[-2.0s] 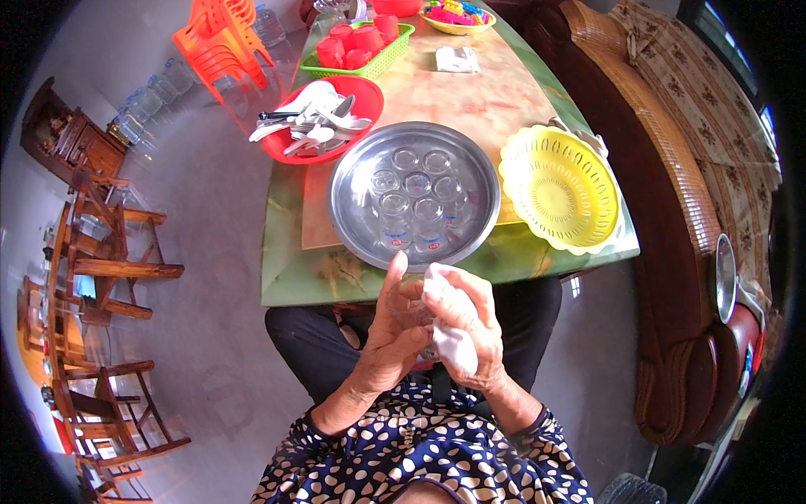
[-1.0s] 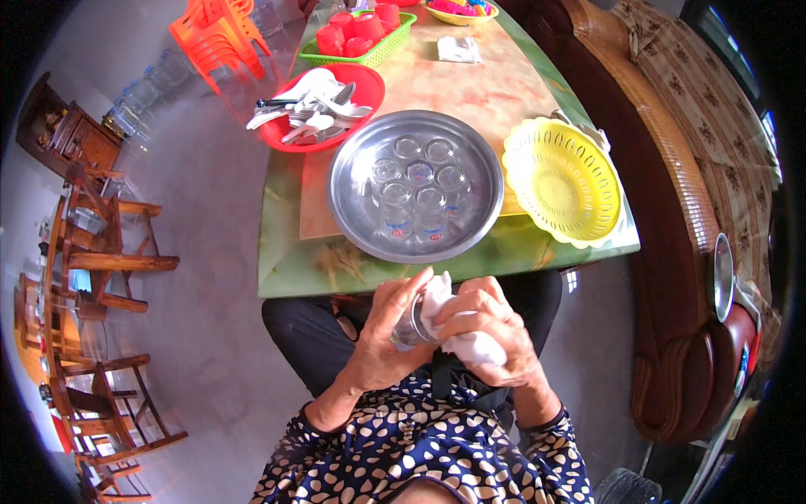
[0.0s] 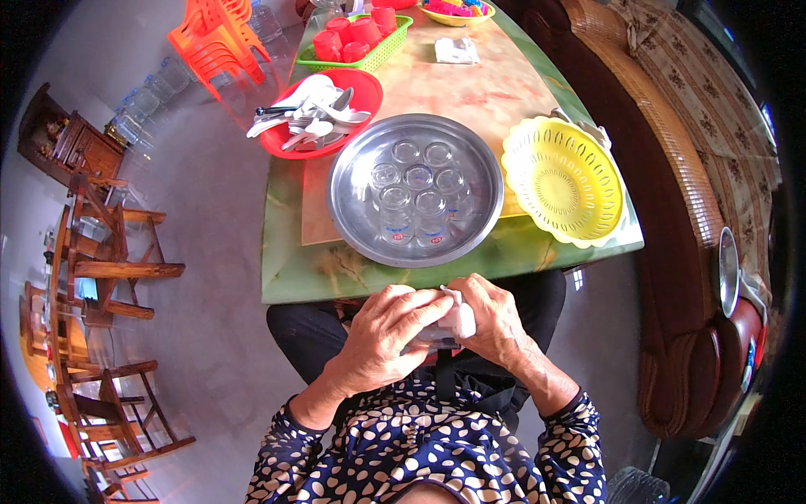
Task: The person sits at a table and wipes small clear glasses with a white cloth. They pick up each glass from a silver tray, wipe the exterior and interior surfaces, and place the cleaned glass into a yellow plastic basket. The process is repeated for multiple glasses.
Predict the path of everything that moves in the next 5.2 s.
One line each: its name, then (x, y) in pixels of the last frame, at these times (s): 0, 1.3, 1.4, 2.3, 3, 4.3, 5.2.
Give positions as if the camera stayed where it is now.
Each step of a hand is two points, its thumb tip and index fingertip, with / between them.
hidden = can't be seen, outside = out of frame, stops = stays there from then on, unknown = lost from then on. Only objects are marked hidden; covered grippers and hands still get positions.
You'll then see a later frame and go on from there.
small clear drinking glass: (426, 321) (409, 316) (411, 315) (419, 337) (420, 363) (416, 313) (400, 310)
white wiping cloth: (455, 318) (449, 327) (441, 336) (454, 347) (462, 390) (457, 323) (448, 322)
left hand: (426, 343)/(450, 303) (411, 330)/(420, 286) (409, 331)/(420, 290) (414, 351)/(437, 309) (407, 376)/(439, 343) (411, 316)/(424, 280) (391, 310)/(391, 268)
right hand: (447, 314)/(452, 289) (446, 347)/(437, 298) (445, 360)/(429, 310) (465, 368)/(436, 344) (467, 403)/(419, 377) (432, 319)/(440, 299) (429, 317)/(432, 302)

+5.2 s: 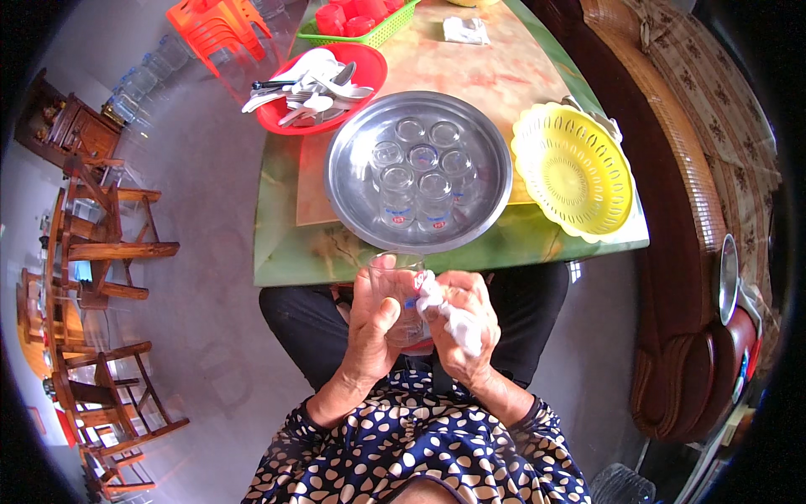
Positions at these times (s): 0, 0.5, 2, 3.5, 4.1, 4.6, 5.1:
small clear drinking glass: (399, 299) (389, 301) (383, 299) (381, 303) (366, 307) (368, 309) (355, 295)
white wiping cloth: (450, 314) (433, 305) (430, 318) (415, 326) (415, 304) (406, 290) (398, 338)
left hand: (390, 301)/(391, 253) (394, 309)/(396, 263) (363, 301)/(392, 251) (348, 290)/(382, 266) (318, 296)/(368, 251) (321, 301)/(376, 255) (314, 282)/(355, 258)
right hand: (429, 307)/(434, 292) (416, 306)/(416, 279) (404, 319)/(410, 292) (392, 313)/(407, 288) (395, 308)/(391, 290) (397, 283)/(384, 277) (386, 331)/(382, 306)

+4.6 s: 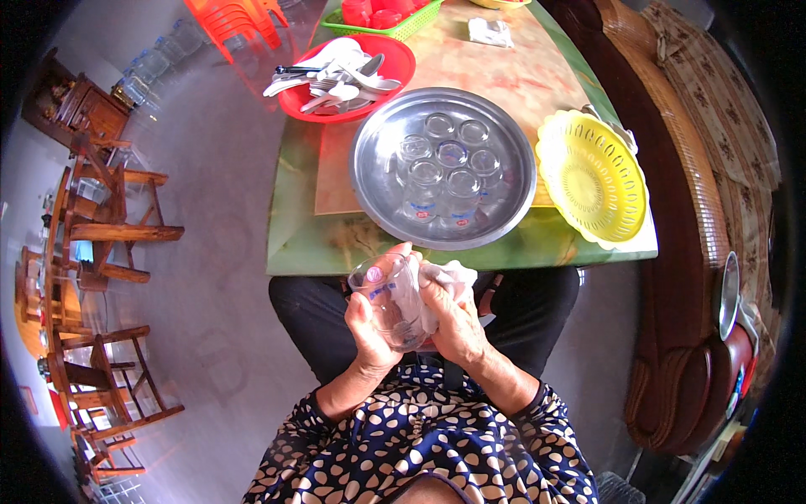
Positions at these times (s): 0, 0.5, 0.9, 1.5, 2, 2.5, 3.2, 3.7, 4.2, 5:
small clear drinking glass: (390, 302) (377, 287) (407, 312) (404, 297) (430, 312) (417, 311) (419, 331) (421, 309) (424, 309) (419, 291)
white wiping cloth: (429, 285) (418, 333) (447, 292) (437, 311) (469, 288) (477, 301) (455, 354) (474, 302) (490, 309) (499, 317)
left hand: (345, 293)/(400, 249) (335, 273)/(377, 251) (386, 292)/(409, 258) (383, 281)/(405, 266) (461, 341)/(426, 276) (433, 340)/(414, 275) (422, 289)/(415, 309) (409, 284)/(407, 283) (399, 305)/(413, 261) (422, 304)/(393, 268)
right hand: (422, 277)/(406, 271) (405, 326)/(405, 300) (439, 284)/(439, 262) (422, 305)/(436, 278) (459, 285)/(449, 273) (457, 305)/(450, 296) (460, 332)/(444, 311) (449, 298)/(452, 277) (457, 306)/(458, 285) (472, 313)/(474, 289)

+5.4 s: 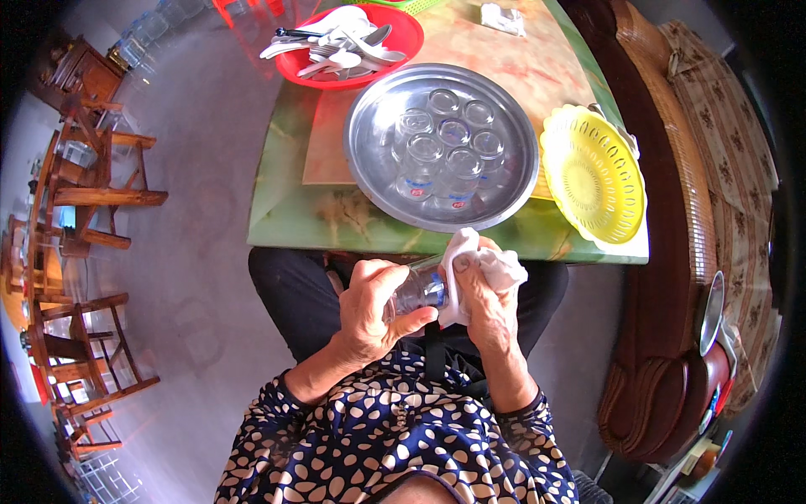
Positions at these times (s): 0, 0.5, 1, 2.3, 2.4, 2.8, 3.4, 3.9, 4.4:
small clear drinking glass: (416, 287) (411, 285) (410, 287) (409, 296) (409, 298) (397, 294) (384, 284) (394, 300) (396, 292)
white wiping cloth: (475, 267) (471, 286) (480, 274) (444, 267) (443, 270) (412, 305) (417, 301) stops
left hand: (437, 313)/(405, 268) (428, 302)/(393, 257) (432, 315)/(390, 248) (378, 272)/(405, 250) (378, 272)/(406, 251) (389, 278)/(401, 263) (375, 275)/(386, 247) (384, 297)/(403, 252) (376, 263)/(384, 234)
right hand: (458, 262)/(455, 245) (436, 295)/(454, 250) (459, 263)/(449, 250) (424, 275)/(428, 255) (423, 277)/(427, 257) (401, 303)/(402, 285) (407, 297)/(412, 274) (422, 284)/(406, 274) (405, 305)/(422, 266)

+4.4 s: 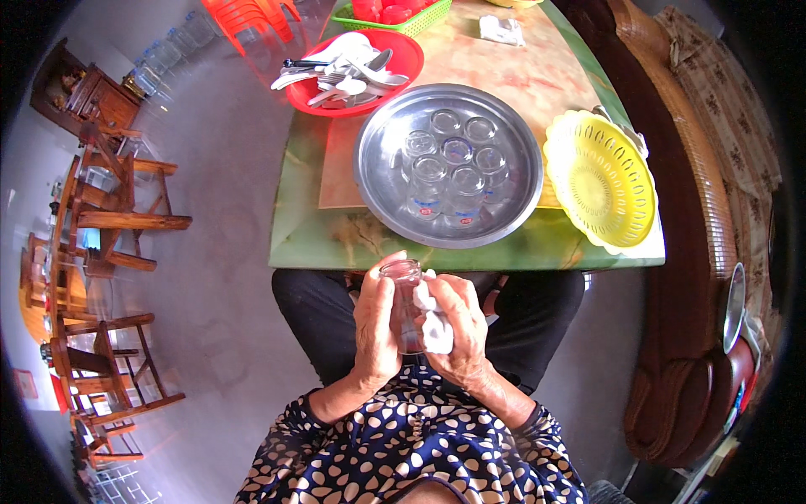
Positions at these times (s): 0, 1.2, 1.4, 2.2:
small clear drinking glass: (407, 306) (381, 295) stops
white wiping cloth: (432, 316) (421, 316) (432, 319) (406, 335)
left hand: (386, 279)/(395, 252) (356, 274)/(363, 244) (362, 273)/(379, 244) (360, 278)/(381, 236)
right hand: (416, 319)/(430, 281) (411, 324)/(412, 291) (419, 331)/(421, 300) (403, 354)/(401, 317)

